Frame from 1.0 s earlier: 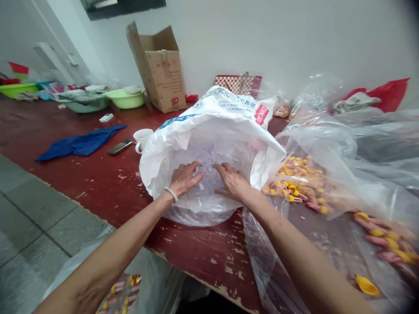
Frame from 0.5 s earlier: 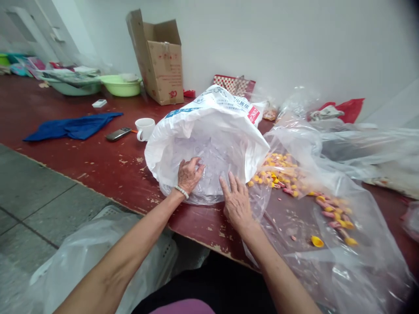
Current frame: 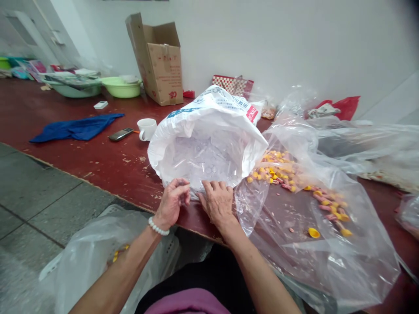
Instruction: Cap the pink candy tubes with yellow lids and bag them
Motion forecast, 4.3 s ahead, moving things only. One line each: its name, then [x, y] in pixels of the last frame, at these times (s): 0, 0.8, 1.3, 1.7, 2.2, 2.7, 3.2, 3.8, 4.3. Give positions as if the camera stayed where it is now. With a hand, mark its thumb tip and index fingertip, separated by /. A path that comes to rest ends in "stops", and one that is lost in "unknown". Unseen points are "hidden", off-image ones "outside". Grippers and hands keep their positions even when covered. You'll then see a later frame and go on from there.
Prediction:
bunch of clear plastic tubes: [183, 192] [200, 204] [198, 203] [202, 215] [185, 226] [172, 209] [207, 211] [215, 213] [224, 223]
left hand: [191, 187]/[189, 183] [206, 203]/[206, 194] [201, 193]/[200, 192] [208, 211]/[204, 211] [189, 224]/[188, 216] [176, 205]/[178, 200] [220, 220]/[215, 192] [228, 215]/[226, 207] [241, 235]/[240, 225]
right hand: [202, 193]/[204, 184] [208, 211]/[207, 202] [209, 216]/[210, 208] [216, 213]/[221, 205] [210, 197]/[208, 188] [188, 193]/[190, 183] [190, 237]/[215, 195] [290, 188]/[289, 185] [253, 228]/[240, 215]

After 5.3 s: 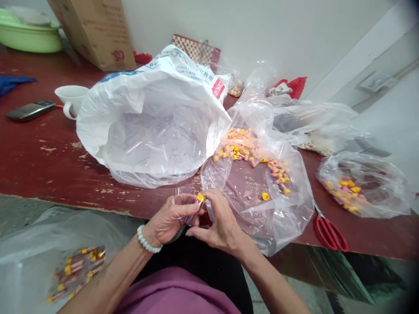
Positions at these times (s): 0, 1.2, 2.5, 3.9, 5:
bunch of clear plastic tubes: [190, 212] [197, 210] [195, 201] [188, 214] hidden
yellow lid with pink candy: [200, 198] [208, 203] [206, 196] [204, 213] hidden
yellow lid with pink candy: hidden [219, 184] [200, 190] [185, 205] hidden
yellow lid with pink candy: hidden hidden [245, 158] [198, 202] hidden
left hand: [202, 207]/[203, 205] [212, 210]/[210, 206] [208, 201]/[205, 201] [204, 224]/[202, 224] unknown
right hand: [189, 233]/[201, 198] [217, 190]/[219, 184] [240, 156]/[240, 159] [214, 203]/[216, 181] [233, 160]/[232, 158]

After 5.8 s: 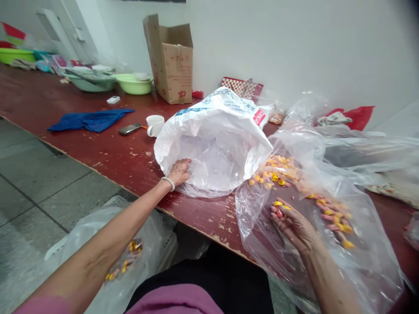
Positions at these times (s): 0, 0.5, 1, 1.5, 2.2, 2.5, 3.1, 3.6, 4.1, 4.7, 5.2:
clear plastic tube: hidden [190, 184] [217, 216] [220, 242] [226, 212] [220, 200] [221, 201] [236, 235] [230, 229] [229, 236] [223, 230]
clear plastic tube: hidden [195, 177] [223, 207] [227, 238] [231, 215] [224, 211] [245, 213] [249, 231] [245, 231] [234, 244] [217, 207]
yellow lid with pink candy: [278, 206] [263, 199] [242, 198] [255, 202] [230, 185] [218, 181] [211, 195] [237, 224] [230, 219] [229, 220] [222, 219]
yellow lid with pink candy: [285, 208] [273, 205] [249, 208] [260, 213] [260, 210] [244, 227] [268, 226] [266, 216] [251, 223] hidden hidden
left hand: [186, 172]/[192, 162] [198, 175]/[199, 171] [224, 195]/[226, 194] [240, 221]/[239, 230] [230, 195]/[236, 202] [222, 187]/[229, 192] [231, 208]/[229, 204] [254, 246]/[257, 243] [250, 242]/[250, 242] [244, 244]/[251, 235] [235, 238]/[238, 230]
right hand: [278, 208]/[280, 200] [260, 200]/[262, 194] [235, 197]/[240, 191] [249, 201]/[248, 196] [262, 205]/[260, 199] [232, 218]/[232, 209] [257, 225]/[253, 214] [262, 217]/[256, 204] [256, 225]/[246, 210] [224, 252]/[233, 209] [223, 245]/[218, 213]

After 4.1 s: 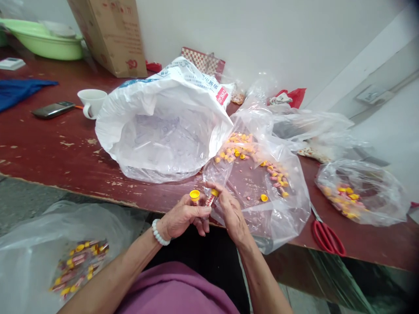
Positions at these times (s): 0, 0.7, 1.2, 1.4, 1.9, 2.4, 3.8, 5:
clear plastic tube: [195, 204] [194, 210] [189, 206] [187, 205] [163, 163] [163, 165] [156, 172] [141, 231]
clear plastic tube: [209, 202] [200, 216] [183, 187] [178, 178] [168, 161] [169, 163] hidden [148, 232]
yellow lid with pink candy: [194, 195] [194, 197] [187, 197] [185, 197] [167, 164] [167, 165] [161, 172] [139, 224]
yellow lid with pink candy: [214, 194] hidden hidden hidden [171, 161] [173, 163] hidden [148, 225]
yellow lid with pink candy: hidden hidden hidden hidden hidden hidden [227, 179] [159, 217]
left hand: [213, 210]/[214, 211] [209, 214]/[214, 205] [201, 211]/[204, 204] [201, 211]/[205, 199] [163, 163]/[172, 162] [161, 163]/[171, 162] [157, 173]/[170, 169] [154, 238]/[160, 214]
right hand: [218, 195]/[210, 184] [192, 226]/[197, 185] [191, 220]/[183, 193] [182, 232]/[178, 191] unknown

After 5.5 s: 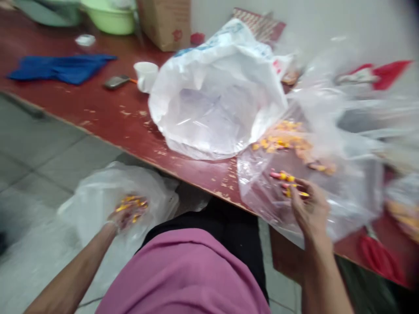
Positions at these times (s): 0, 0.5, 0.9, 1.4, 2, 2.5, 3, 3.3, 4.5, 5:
pink candy tube with yellow lid: [292, 186] [294, 194] [299, 179] [254, 175] [229, 188] [243, 179] [229, 149] [229, 149] [230, 182] hidden
pink candy tube with yellow lid: [280, 175] [280, 175] [280, 175] [280, 175] [280, 175] [280, 175] [281, 172] [284, 169] [235, 187] hidden
right hand: [294, 186]/[296, 180] [295, 191]/[287, 183] [296, 180]/[292, 179] [251, 181]/[250, 173] [238, 205]/[224, 189] [254, 196]/[243, 176] [282, 176]/[275, 171] [283, 177]/[276, 169] [256, 198]/[244, 191] [311, 201]/[303, 192]

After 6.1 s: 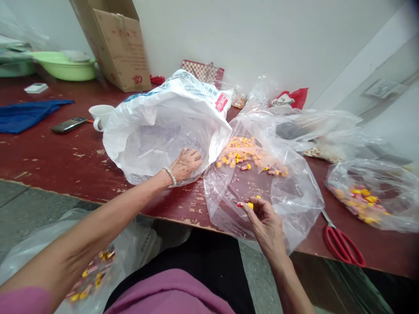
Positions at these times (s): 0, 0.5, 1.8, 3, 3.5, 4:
pink candy tube with yellow lid: [247, 205] [205, 203] [187, 175] [168, 216] [86, 266] hidden
pink candy tube with yellow lid: [245, 167] [245, 167] [252, 167] [183, 214] hidden hidden
left hand: [196, 165]/[200, 166] [196, 215]/[204, 206] [189, 179]/[194, 174] [182, 225]/[186, 208] [91, 267]/[98, 261] unknown
right hand: [245, 206]/[248, 200] [211, 207]/[210, 194] [251, 170]/[249, 170] [224, 199]/[219, 187] [234, 163]/[236, 158] [237, 175]/[232, 172]

